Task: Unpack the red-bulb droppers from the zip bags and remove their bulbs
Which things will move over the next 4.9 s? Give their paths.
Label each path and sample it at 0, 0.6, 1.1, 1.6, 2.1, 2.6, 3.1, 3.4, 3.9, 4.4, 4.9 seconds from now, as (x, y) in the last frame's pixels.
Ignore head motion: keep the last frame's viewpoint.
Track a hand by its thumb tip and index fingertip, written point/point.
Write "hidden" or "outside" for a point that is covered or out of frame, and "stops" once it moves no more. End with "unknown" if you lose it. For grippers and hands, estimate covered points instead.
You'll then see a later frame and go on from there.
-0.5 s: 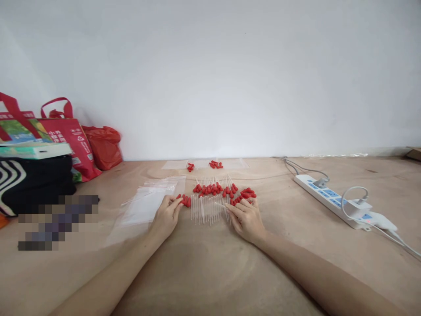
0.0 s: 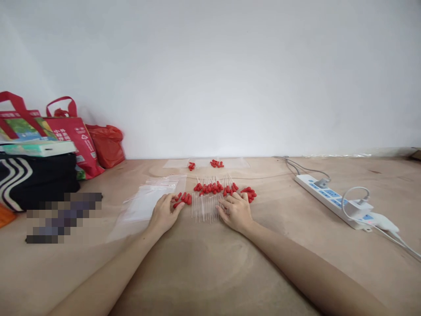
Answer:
red dropper bulb: (197, 187) (197, 187) (196, 187) (206, 216) (207, 223) (192, 217) (176, 195) (175, 195) hidden hidden hidden
glass dropper tube: hidden hidden (199, 179) (218, 217) (217, 223) (230, 214) (229, 202) (226, 207) hidden hidden hidden
red dropper bulb: hidden hidden hidden hidden hidden (196, 187) (196, 187) (196, 187) (196, 187) (193, 181) (208, 215)
left hand: (181, 202)/(178, 200) (202, 184)/(196, 190) (193, 189)/(191, 193) (202, 217)/(200, 216) (208, 223)/(210, 223) (194, 216)/(197, 218) (181, 194)/(178, 194) (179, 194)/(179, 193) (193, 188)/(190, 189) (192, 183)/(190, 186) (205, 217)/(205, 218)
right hand: (218, 206)/(219, 204) (231, 197)/(230, 202) (231, 199)/(230, 191) (221, 219)/(218, 214) (222, 221)/(221, 222) (233, 215)/(231, 216) (234, 201)/(231, 201) (226, 205)/(224, 203) (227, 206)/(227, 203) (237, 198)/(235, 197) (221, 217)/(216, 209)

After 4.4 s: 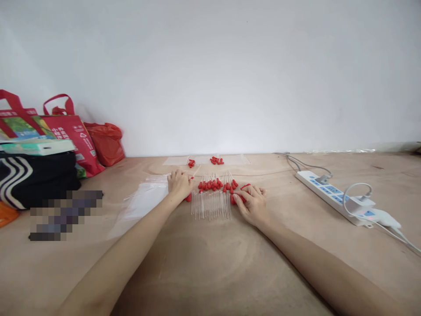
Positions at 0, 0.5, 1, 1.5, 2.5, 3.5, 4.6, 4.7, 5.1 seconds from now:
red dropper bulb: (192, 178) (207, 213) (210, 216) (209, 219) (192, 204) (175, 195) hidden hidden hidden
glass dropper tube: hidden (217, 212) (217, 216) (218, 220) (224, 208) (223, 204) hidden hidden hidden
red dropper bulb: hidden hidden hidden hidden (199, 186) (199, 186) (196, 199) (201, 204) (206, 211)
glass dropper tube: hidden hidden hidden hidden hidden hidden (211, 191) (215, 201) (217, 210)
left hand: (191, 180)/(190, 184) (205, 214)/(204, 215) (209, 217)/(213, 214) (206, 217)/(213, 219) (191, 206)/(197, 206) (180, 190)/(178, 185) (195, 200)/(195, 201) (199, 207)/(200, 207) (205, 213)/(205, 212)
right hand: (236, 196)/(235, 195) (220, 215)/(215, 207) (220, 216)/(218, 215) (222, 219)/(220, 219) (227, 210)/(226, 209) (219, 206)/(221, 199) (223, 206)/(223, 189) (221, 210)/(219, 194) (220, 210)/(218, 207)

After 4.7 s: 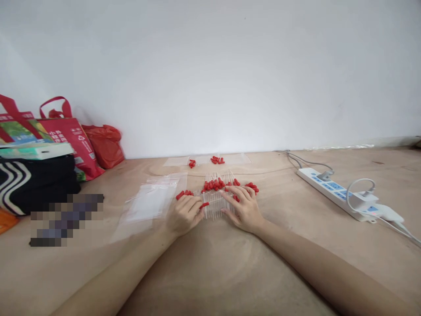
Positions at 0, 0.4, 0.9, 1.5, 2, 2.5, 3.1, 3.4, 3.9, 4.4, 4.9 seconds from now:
red dropper bulb: (204, 205) (209, 212) (212, 214) (212, 220) (189, 200) (181, 202) (178, 203) hidden hidden hidden hidden
glass dropper tube: (218, 201) (220, 210) (219, 215) (220, 220) (230, 201) (229, 192) (226, 203) hidden hidden hidden hidden
red dropper bulb: hidden hidden hidden hidden hidden hidden hidden hidden (203, 187) (209, 211) (212, 213)
left hand: (201, 208)/(203, 207) (208, 214)/(208, 212) (211, 215)/(215, 214) (210, 218)/(211, 222) (189, 201)/(193, 201) (184, 202)/(183, 202) (185, 198)/(182, 197) (200, 188)/(197, 190) (201, 183)/(198, 189) (203, 212)/(204, 213) (211, 215)/(215, 209)
right hand: (224, 209)/(221, 194) (223, 209)/(220, 207) (220, 215)/(216, 211) (224, 218)/(223, 217) (235, 204)/(232, 203) (233, 197)/(229, 194) (222, 208)/(226, 202) (223, 208)/(227, 202) (231, 200)/(231, 199) (222, 215)/(217, 206) (223, 213)/(219, 212)

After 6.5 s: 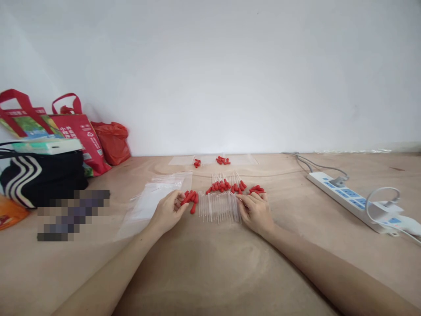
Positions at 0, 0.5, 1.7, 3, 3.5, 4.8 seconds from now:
glass dropper tube: (237, 198) (232, 205) hidden hidden hidden hidden
red dropper bulb: (209, 190) (209, 190) (209, 188) (217, 211) (215, 220) (175, 195)
glass dropper tube: hidden hidden hidden (225, 211) (224, 220) (233, 200)
left hand: (186, 203)/(184, 200) (188, 200)/(183, 203) (205, 189)/(203, 191) (215, 218)/(218, 210) (216, 219)/(216, 220) (179, 199)/(174, 196)
right hand: (240, 201)/(235, 197) (229, 207)/(230, 201) (238, 198)/(236, 200) (228, 212)/(225, 210) (227, 217)/(228, 217) (235, 202)/(230, 199)

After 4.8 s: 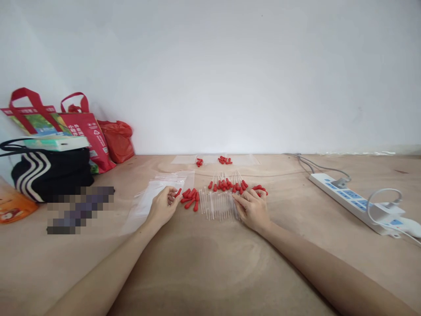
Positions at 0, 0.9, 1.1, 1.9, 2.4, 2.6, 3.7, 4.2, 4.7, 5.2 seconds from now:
glass dropper tube: (235, 198) (239, 208) (239, 208) hidden hidden hidden hidden hidden hidden hidden
red dropper bulb: (210, 185) (210, 185) (210, 185) (204, 179) (212, 212) (214, 214) (212, 216) (177, 187) (178, 195) (177, 192)
glass dropper tube: hidden hidden hidden hidden (225, 211) (226, 214) (225, 217) (230, 195) (228, 205) hidden
left hand: (182, 196)/(177, 193) (190, 192)/(188, 193) (204, 187)/(201, 189) (206, 180)/(202, 185) (209, 213)/(209, 213) (211, 215)/(210, 214) (210, 215)/(212, 219) (176, 190)/(179, 187) (186, 195)/(182, 196) (182, 190)/(180, 192)
right hand: (237, 200)/(232, 197) (256, 210)/(261, 209) (255, 211)/(260, 214) (236, 194)/(244, 203) (231, 218)/(226, 206) (229, 217)/(226, 210) (233, 216)/(232, 216) (235, 198)/(230, 196) (221, 211)/(225, 204) (223, 212)/(227, 203)

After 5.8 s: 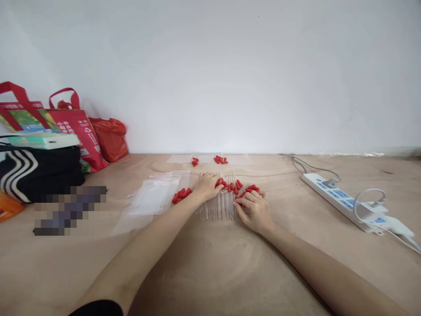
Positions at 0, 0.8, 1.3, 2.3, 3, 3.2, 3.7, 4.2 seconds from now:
red dropper bulb: (211, 196) (215, 211) (210, 218) (205, 220) (167, 196) (168, 196) hidden hidden
glass dropper tube: hidden (224, 211) (219, 218) (219, 220) (216, 197) (214, 203) (215, 206) hidden
left hand: (222, 186)/(220, 183) (206, 215)/(213, 211) (211, 219)/(211, 219) (203, 219)/(205, 224) (171, 194)/(169, 190) (171, 193)/(170, 194) (175, 192)/(175, 191) (217, 189)/(210, 185)
right hand: (236, 202)/(237, 206) (224, 212)/(222, 210) (223, 218)/(222, 218) (228, 218)/(229, 221) (218, 198)/(216, 199) (214, 202)/(215, 203) (212, 208)/(218, 202) (241, 207)/(239, 210)

